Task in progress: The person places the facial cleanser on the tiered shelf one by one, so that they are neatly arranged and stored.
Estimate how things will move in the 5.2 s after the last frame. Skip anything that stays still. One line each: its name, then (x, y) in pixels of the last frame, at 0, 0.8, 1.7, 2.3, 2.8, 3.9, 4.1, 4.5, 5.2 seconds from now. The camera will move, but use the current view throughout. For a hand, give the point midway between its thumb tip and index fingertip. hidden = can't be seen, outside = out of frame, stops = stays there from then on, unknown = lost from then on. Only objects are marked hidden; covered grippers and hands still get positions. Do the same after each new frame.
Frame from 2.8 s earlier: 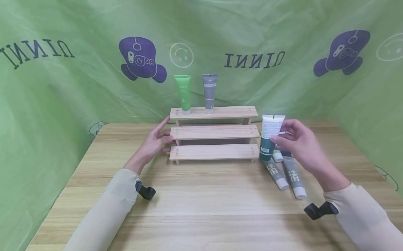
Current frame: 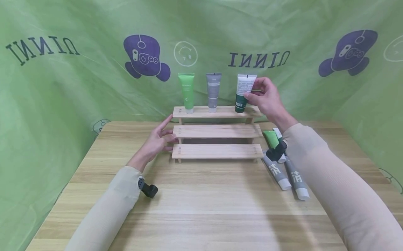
right hand: (249, 89) (260, 94) (285, 129) (304, 151) (310, 165) (308, 175) (307, 175) (305, 174) (300, 173)

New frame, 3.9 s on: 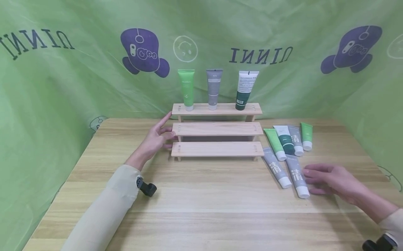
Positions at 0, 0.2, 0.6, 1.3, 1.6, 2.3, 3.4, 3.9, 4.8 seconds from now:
gray cleanser tube with white cap: (297, 176) (297, 176) (297, 176) (297, 176) (296, 176) (300, 177) (303, 177) (298, 167) (263, 153)
right hand: (308, 173) (307, 173) (305, 172) (301, 172) (299, 175) (302, 174) (307, 175) (302, 166) (265, 153)

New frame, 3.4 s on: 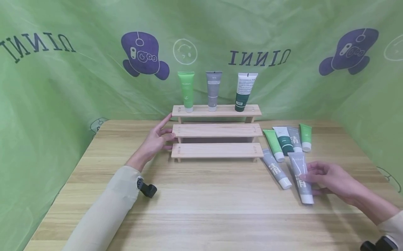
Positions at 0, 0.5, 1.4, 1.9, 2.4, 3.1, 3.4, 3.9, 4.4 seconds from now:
gray cleanser tube with white cap: (302, 178) (297, 168) (262, 154) (242, 141) (217, 125) (195, 113) (191, 113) (188, 114) (187, 114)
right hand: (306, 176) (301, 166) (264, 154) (242, 141) (219, 125) (196, 112) (192, 112) (189, 113) (188, 113)

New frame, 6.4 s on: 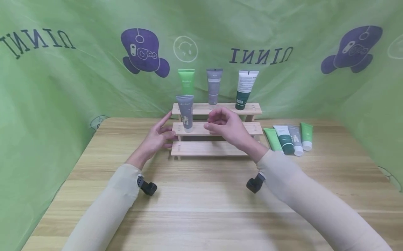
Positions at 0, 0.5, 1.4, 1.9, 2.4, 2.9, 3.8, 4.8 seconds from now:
right hand: (207, 121) (237, 135) (284, 161) (289, 162) (283, 164) (278, 162) (275, 164) (282, 170)

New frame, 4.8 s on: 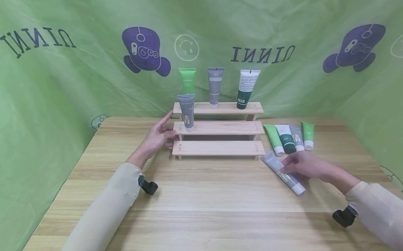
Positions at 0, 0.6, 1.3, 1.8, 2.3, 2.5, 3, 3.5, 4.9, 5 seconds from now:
gray cleanser tube with white cap: (283, 174) (285, 175) (281, 178) (269, 171) (256, 160) (250, 155) (235, 137) (222, 114) (215, 112) (215, 112)
right hand: (284, 170) (286, 173) (283, 176) (272, 170) (258, 159) (253, 154) (239, 136) (225, 113) (219, 111) (219, 111)

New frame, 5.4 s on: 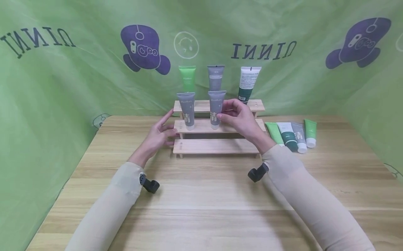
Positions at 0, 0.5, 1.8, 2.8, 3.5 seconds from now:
right hand: (221, 111) (226, 119) (280, 152) (327, 152) (329, 139)

